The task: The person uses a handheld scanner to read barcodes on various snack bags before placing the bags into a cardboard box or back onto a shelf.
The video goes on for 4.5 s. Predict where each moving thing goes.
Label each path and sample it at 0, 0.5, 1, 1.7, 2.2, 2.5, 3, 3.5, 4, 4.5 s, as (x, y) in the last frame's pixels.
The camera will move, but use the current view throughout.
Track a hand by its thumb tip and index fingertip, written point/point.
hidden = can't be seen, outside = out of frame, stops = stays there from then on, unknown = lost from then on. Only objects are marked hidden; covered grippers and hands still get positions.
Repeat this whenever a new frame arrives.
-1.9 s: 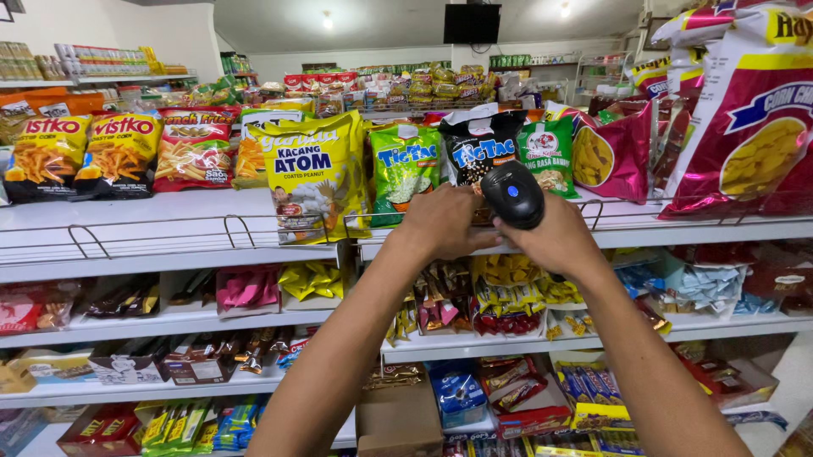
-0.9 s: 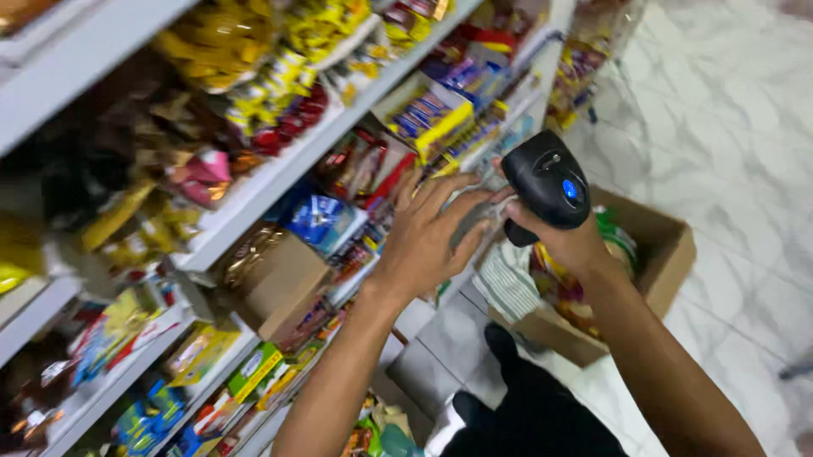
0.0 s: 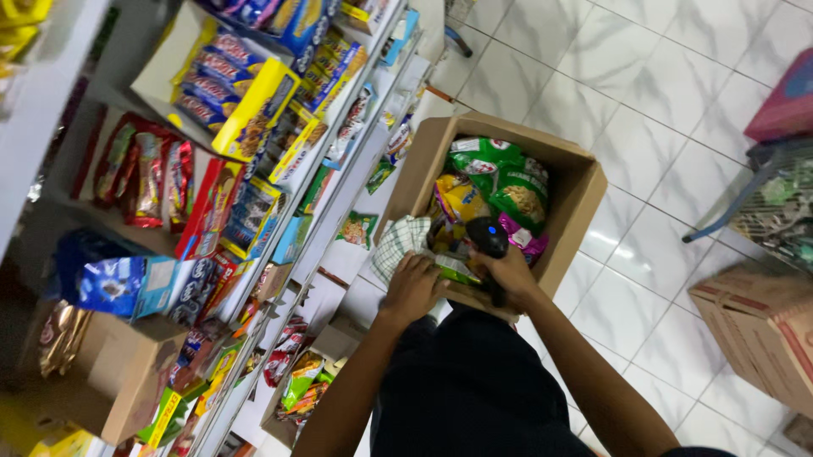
black handheld barcode scanner: (486, 239) (506, 199) (527, 224) (435, 243) (375, 269) (345, 317) (331, 350) (320, 373) stops
green Dua Kelinci peanut bag: (520, 194) (524, 186) (490, 178) (353, 253) (333, 329) (306, 350) (291, 391) (294, 415) (282, 408) (294, 418)
left hand: (448, 283)/(440, 270) (430, 251)/(431, 233) (445, 237)/(440, 229) (362, 257)/(367, 247) (323, 337)/(332, 315) (312, 361)/(298, 334) (297, 403)/(314, 375) (284, 434)/(295, 392) outside/(295, 410) (312, 427)/(322, 411)
right hand: (470, 255)/(474, 247) (487, 208)/(488, 211) (497, 241)/(497, 224) (419, 275)/(422, 255) (367, 309)/(372, 285) (335, 351)/(334, 335) (334, 383)/(331, 363) (322, 407)/(316, 386) (325, 406)/(319, 380) (324, 400)/(321, 380)

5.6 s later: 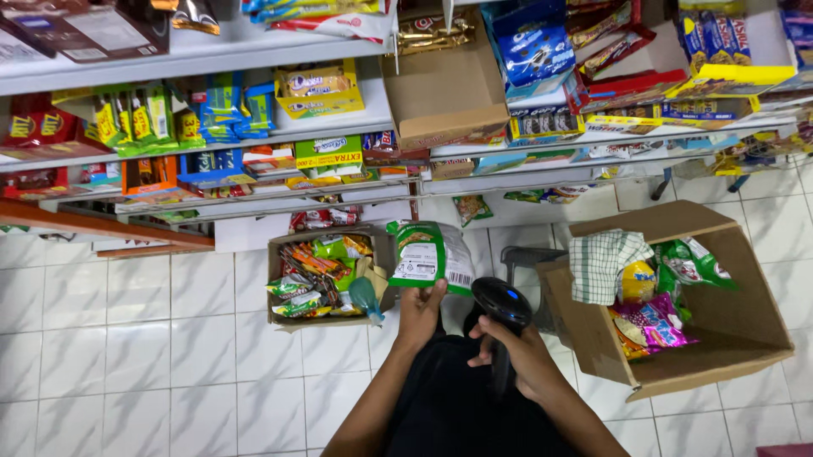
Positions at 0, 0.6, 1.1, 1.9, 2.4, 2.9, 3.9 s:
black handheld barcode scanner: (502, 306) (569, 238) (785, 212) hidden hidden hidden hidden
green Dua Kelinci peanut bag: (431, 256) (500, 235) (661, 183) hidden hidden hidden hidden
left hand: (444, 280)/(446, 278) (497, 320)/(499, 303) (619, 212)/(606, 171) unknown
right hand: (485, 322)/(479, 317) (544, 257)/(546, 238) (706, 244)/(690, 216) unknown

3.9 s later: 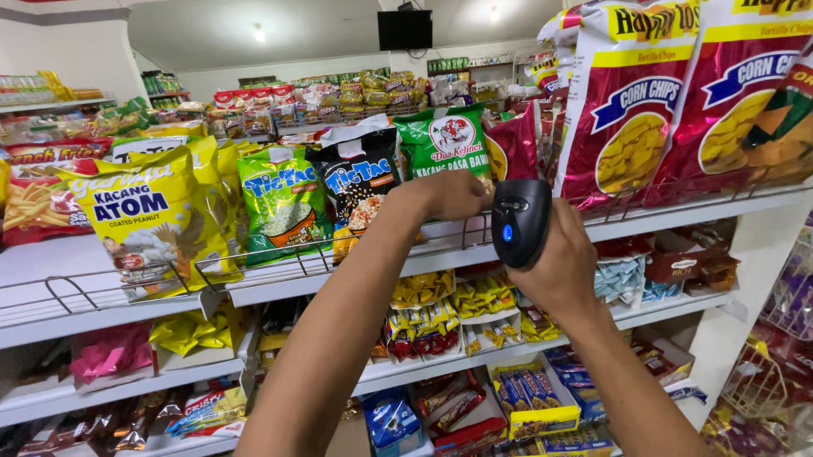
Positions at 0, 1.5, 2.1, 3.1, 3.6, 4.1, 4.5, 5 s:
black handheld barcode scanner: (520, 222) outside outside outside outside outside outside outside
left hand: (492, 203)/(478, 207) outside outside outside outside outside outside outside
right hand: (506, 238)/(526, 212) outside outside outside outside outside outside outside

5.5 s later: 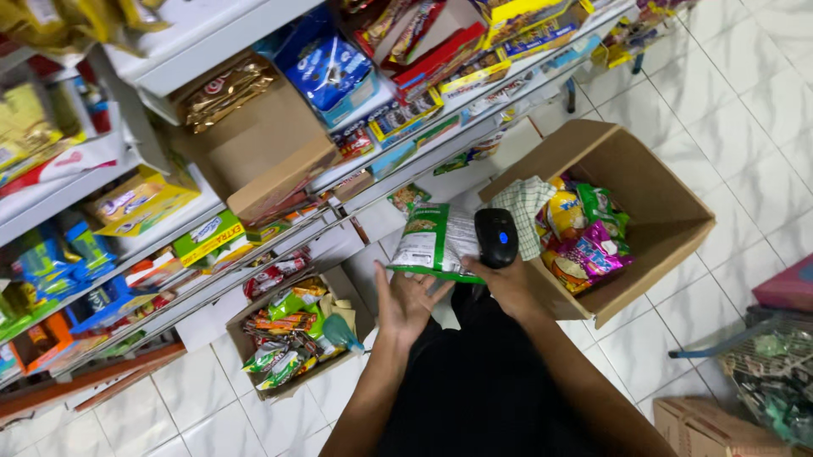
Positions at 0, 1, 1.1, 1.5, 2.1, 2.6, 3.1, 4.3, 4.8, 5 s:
black handheld barcode scanner: (495, 237) (464, 264) (467, 250) (472, 254) (527, 245) (557, 216) (514, 221) (466, 221) (419, 279) (412, 287)
green Dua Kelinci peanut bag: (436, 241) (425, 224) (429, 223) (428, 217) (459, 295) (480, 271) (439, 231) (408, 236) (350, 266) (342, 271)
green and white checkered cloth: (523, 211) (456, 252) (459, 245) (454, 254) (495, 264) (528, 244) (508, 213) (520, 213) stops
left hand: (376, 263)/(418, 247) (439, 270)/(443, 255) (435, 270)/(432, 254) (432, 263)/(427, 240) (441, 294)/(470, 274) (425, 291)/(461, 260) (415, 252)/(420, 246) (427, 270)/(418, 253) (378, 286)/(354, 279) (371, 290)/(348, 283)
right hand: (466, 264)/(475, 243) (463, 281)/(464, 252) (459, 265)/(468, 238) (452, 270)/(467, 247) (500, 272)/(509, 260) (538, 242)/(547, 227) (502, 237)/(512, 229) (450, 258)/(448, 237) (412, 300)/(412, 293) (403, 310)/(403, 305)

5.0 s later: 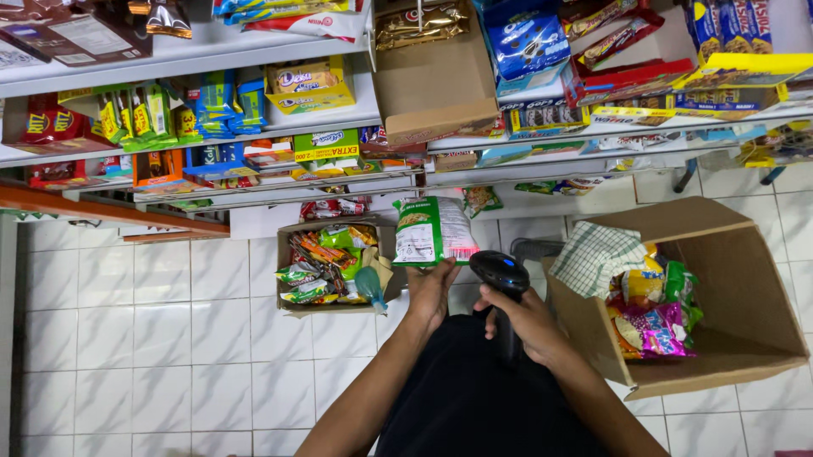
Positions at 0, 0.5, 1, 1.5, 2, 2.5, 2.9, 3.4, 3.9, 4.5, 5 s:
black handheld barcode scanner: (500, 275) (485, 283) (463, 287) (454, 291) (522, 245) (746, 187) outside hidden hidden hidden hidden
green Dua Kelinci peanut bag: (433, 231) (421, 232) (407, 230) (402, 232) (465, 253) (603, 189) outside hidden hidden hidden hidden
left hand: (450, 261)/(427, 244) (438, 268)/(413, 242) (425, 265)/(398, 244) (416, 265)/(393, 245) (429, 301)/(461, 277) (567, 245)/(554, 171) unknown
right hand: (485, 292)/(481, 288) (472, 299)/(469, 295) (444, 305)/(445, 304) (431, 313)/(435, 314) (490, 263)/(491, 245) (659, 216)/(699, 161) outside unknown

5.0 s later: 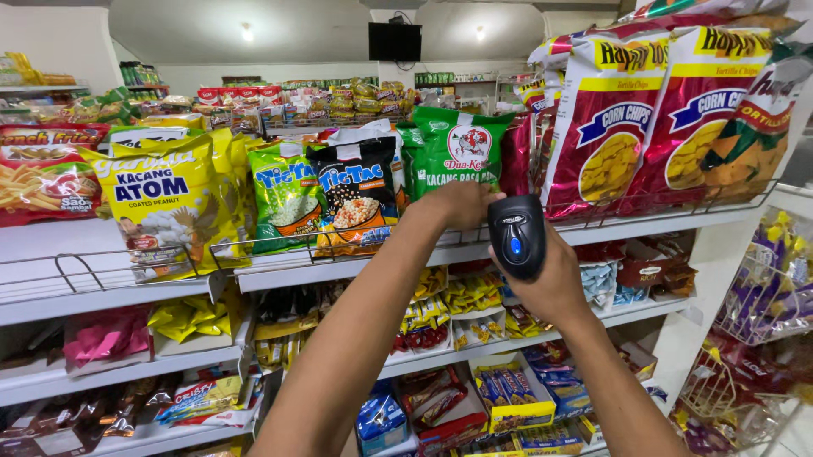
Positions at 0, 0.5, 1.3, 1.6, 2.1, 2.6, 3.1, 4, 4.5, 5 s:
black handheld barcode scanner: (517, 236) (542, 236) outside outside outside outside outside outside outside outside
left hand: (507, 201)/(499, 200) (505, 208)/(490, 207) outside outside outside outside outside outside outside outside
right hand: (492, 251)/(512, 223) (507, 251)/(524, 231) outside outside outside outside outside outside outside outside

